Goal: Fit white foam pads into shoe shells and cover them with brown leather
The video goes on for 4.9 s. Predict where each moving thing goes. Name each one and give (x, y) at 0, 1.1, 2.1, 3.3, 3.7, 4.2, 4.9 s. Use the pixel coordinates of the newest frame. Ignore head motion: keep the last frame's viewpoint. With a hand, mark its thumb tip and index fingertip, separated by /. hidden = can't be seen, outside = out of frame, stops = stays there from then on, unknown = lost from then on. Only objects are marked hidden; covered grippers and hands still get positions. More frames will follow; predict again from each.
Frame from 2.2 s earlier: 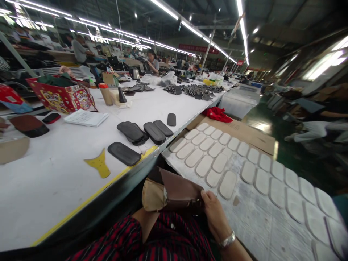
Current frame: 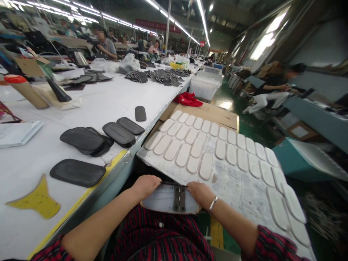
left hand: (160, 182)/(160, 186) (143, 197)/(138, 209) (142, 193)/(139, 203) (145, 195)/(140, 201) (146, 191)/(141, 199) (145, 192)/(141, 203) (145, 194)/(139, 205)
right hand: (186, 188)/(188, 191) (194, 203)/(195, 205) (199, 207)/(201, 217) (202, 196)/(199, 206) (198, 203)/(198, 213) (198, 199)/(198, 209) (197, 200)/(199, 210)

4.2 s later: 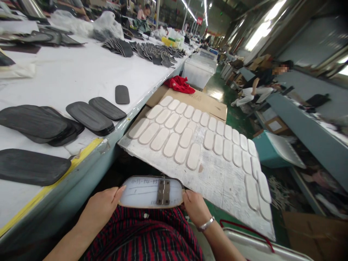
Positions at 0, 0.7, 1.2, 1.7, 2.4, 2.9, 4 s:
left hand: (124, 189)/(118, 201) (123, 191)/(116, 203) (122, 191)/(114, 205) (174, 214)/(181, 201) (163, 210)/(167, 200) (119, 198)/(116, 204) (124, 193)/(114, 207)
right hand: (183, 192)/(183, 202) (183, 193)/(184, 203) (184, 192)/(184, 200) (177, 187)/(182, 190) (181, 189)/(184, 198) (176, 207)/(178, 212) (180, 191)/(184, 206)

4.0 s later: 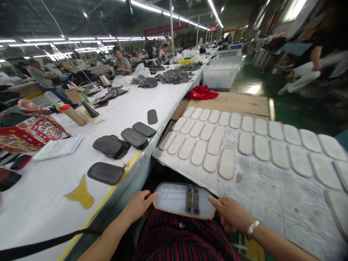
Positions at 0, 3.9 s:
left hand: (157, 194)/(151, 205) (162, 222)/(164, 205)
right hand: (208, 199)/(216, 217) (243, 200)/(242, 182)

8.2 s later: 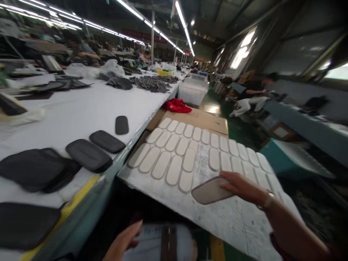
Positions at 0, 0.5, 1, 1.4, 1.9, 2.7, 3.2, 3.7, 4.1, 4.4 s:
brown leather shell: (160, 245) (160, 245) (159, 249) (161, 250) (159, 250) (154, 248) (153, 242) stops
white oval foam pad: (213, 191) outside (165, 252) (162, 249) (159, 248) (155, 242) (155, 239) (154, 242) (156, 238) (154, 240)
right hand: (222, 183)/(218, 179) outside/(204, 258) outside/(182, 239) outside/(180, 233) outside/(175, 233) (205, 250)/(199, 212) (212, 235)/(205, 225) (200, 234)/(201, 244) (199, 234)/(199, 243) unknown

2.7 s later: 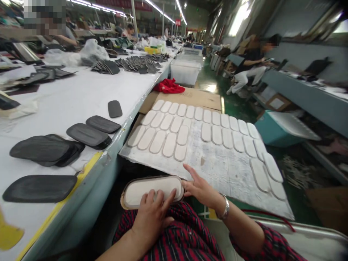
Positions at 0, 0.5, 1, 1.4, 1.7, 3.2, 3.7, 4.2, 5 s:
brown leather shell: (152, 194) (153, 193) (152, 195) (153, 193) (153, 195) (159, 197) (156, 194) (159, 195) (155, 195)
left hand: (170, 219)/(174, 191) (167, 205)/(177, 189) (172, 219)/(178, 193) (173, 215)/(178, 190) (171, 221)/(177, 192) (127, 198)/(127, 189) (127, 197)/(128, 189) (122, 193)/(124, 193) (137, 192)/(136, 169)
right hand: (183, 181)/(183, 164) (194, 179)/(190, 176) (187, 182)/(188, 188) (186, 182)/(186, 188) unknown

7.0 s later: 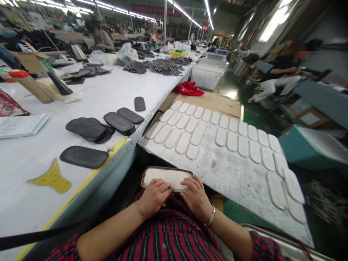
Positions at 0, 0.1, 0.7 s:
left hand: (172, 195)/(176, 190) (172, 192)/(175, 189) (153, 194)/(142, 165)
right hand: (185, 193)/(183, 195) (184, 190)/(184, 193) (184, 194)/(183, 165)

